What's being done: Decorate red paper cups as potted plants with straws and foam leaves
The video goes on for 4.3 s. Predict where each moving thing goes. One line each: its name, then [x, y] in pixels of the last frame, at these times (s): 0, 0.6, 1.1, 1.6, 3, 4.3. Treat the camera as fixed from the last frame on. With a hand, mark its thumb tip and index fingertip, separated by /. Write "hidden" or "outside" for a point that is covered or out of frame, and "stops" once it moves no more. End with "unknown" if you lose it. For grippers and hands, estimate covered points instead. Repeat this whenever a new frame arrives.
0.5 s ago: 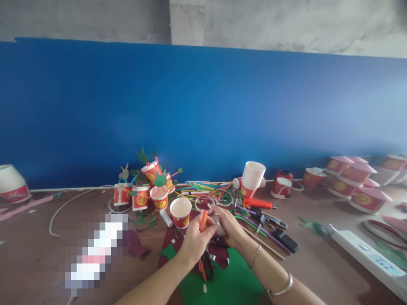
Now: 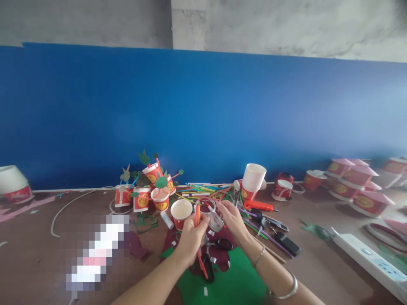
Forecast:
roll of clear tape: [216, 222] [215, 219] [217, 212] [213, 212] [216, 204] [219, 220]
left hand: [213, 216]/[206, 224] [209, 214]/[203, 222] [207, 215]/[210, 219] [212, 219]/[217, 230] [211, 217]/[213, 227] [213, 224]/[215, 234]
right hand: [216, 203]/[218, 211] [212, 221]/[205, 210] [215, 205]/[213, 206] [209, 214]/[209, 205] [215, 211]/[212, 200] [214, 219]/[214, 230]

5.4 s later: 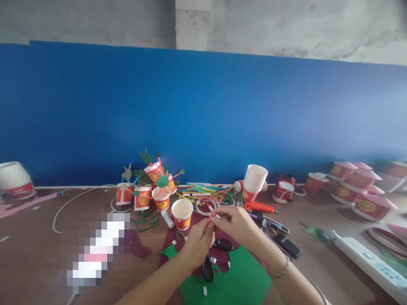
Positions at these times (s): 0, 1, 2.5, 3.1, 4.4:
left hand: [216, 220]/[216, 234] [211, 216]/[211, 226] [209, 213]/[207, 224] [210, 214]/[207, 226] [206, 209]/[206, 222]
right hand: [213, 218]/[211, 220] [215, 220]/[209, 219] [214, 214]/[208, 204] [217, 217]/[209, 206] [216, 220]/[207, 208]

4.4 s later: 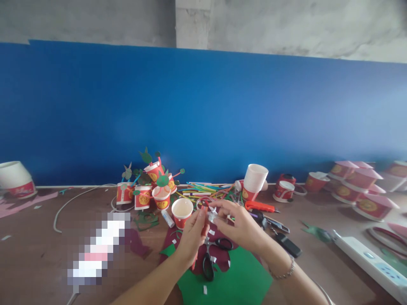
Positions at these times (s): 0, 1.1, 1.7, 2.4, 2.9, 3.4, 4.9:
bundle of red and orange straws: [201, 237] [202, 231] [202, 232] [198, 228] [196, 228] [197, 228] [204, 241]
left hand: [206, 208]/[207, 221] [209, 212]/[209, 214] [213, 220]/[216, 211] [206, 210]/[209, 215] [202, 207]/[206, 217] [200, 206]/[201, 218] [211, 219]/[212, 226]
right hand: [216, 219]/[208, 207] [217, 221]/[211, 223] [212, 222]/[206, 201] [215, 226]/[205, 207] [220, 223]/[208, 206] [224, 219]/[211, 203] [222, 217]/[210, 203]

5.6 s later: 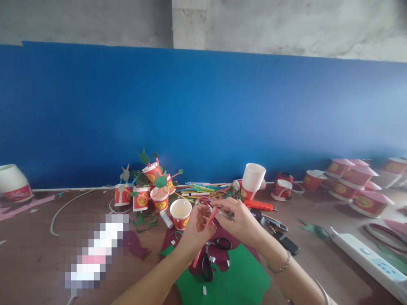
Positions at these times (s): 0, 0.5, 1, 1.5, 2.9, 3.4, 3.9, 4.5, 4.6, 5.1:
bundle of red and orange straws: [204, 237] [198, 235] [198, 237] [200, 237] [196, 238] [196, 238] [196, 238] [197, 242] [198, 244] [199, 246]
left hand: [217, 221]/[211, 212] [205, 208]/[206, 213] [207, 210]/[205, 215] [209, 213]/[212, 214] [204, 208]/[202, 216] [204, 208]/[201, 216] [200, 209]/[198, 215] [204, 207]/[201, 216] [208, 211]/[205, 220] [217, 220]/[208, 227]
right hand: [218, 215]/[209, 205] [219, 221]/[206, 203] [220, 219]/[206, 204] [216, 220]/[205, 204] [224, 218]/[210, 207] [221, 217]/[212, 209] [222, 213]/[212, 205] [219, 217]/[209, 204] [221, 219]/[209, 204] [223, 222]/[206, 208]

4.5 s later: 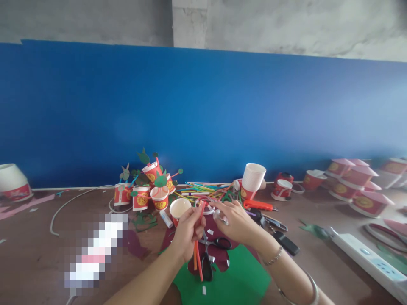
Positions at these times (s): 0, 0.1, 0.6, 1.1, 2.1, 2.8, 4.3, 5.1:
bundle of red and orange straws: [196, 241] [198, 243] [199, 246] [197, 253] [196, 251] [194, 241] [194, 226] [200, 228]
roll of clear tape: [221, 217] [221, 217] [215, 215] [214, 219] [218, 221] [216, 225] [208, 228] [211, 237]
black-handled scissors: [211, 252] [211, 252] [211, 252] [211, 252] [211, 252] [211, 252] [246, 225] [234, 228]
left hand: [203, 207]/[201, 216] [208, 210]/[204, 220] [216, 219]/[208, 226] [225, 231]/[216, 237] [215, 222]/[212, 230] [209, 211]/[206, 220] [207, 218]/[209, 220] [211, 223]/[213, 227]
right hand: [219, 217]/[209, 204] [220, 218]/[209, 204] [223, 222]/[206, 208] [218, 226]/[205, 211] [219, 215]/[209, 206] [222, 226]/[218, 217] [263, 235]/[241, 228] [248, 235]/[233, 231]

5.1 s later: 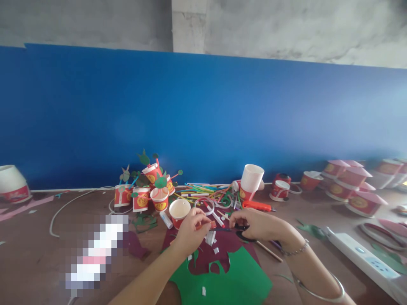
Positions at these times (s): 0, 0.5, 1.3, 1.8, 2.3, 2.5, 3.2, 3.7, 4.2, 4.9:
bundle of red and orange straws: [200, 229] [200, 229] [206, 243] [210, 242] [211, 241] [213, 241] [211, 244] [208, 232] [213, 230] [213, 226]
roll of clear tape: [211, 237] [211, 241] [202, 238] stops
black-handled scissors: [233, 228] [235, 235] [230, 237] [226, 239] stops
left hand: [210, 223]/[212, 227] [211, 225]/[213, 228] [211, 216]/[209, 218] [209, 214]/[204, 218] [210, 214]/[205, 216] [213, 217]/[206, 215] [206, 211]/[206, 213] [208, 213]/[205, 213] [211, 217]/[210, 215] [211, 217]/[214, 216]
right hand: [247, 234]/[232, 231] [247, 237]/[233, 236] [237, 241]/[230, 234] [231, 236]/[222, 229] [210, 213]/[213, 225] [210, 214]/[209, 221] [208, 209]/[211, 216] [205, 213]/[205, 211] [209, 210]/[207, 209] [209, 225]/[204, 205]

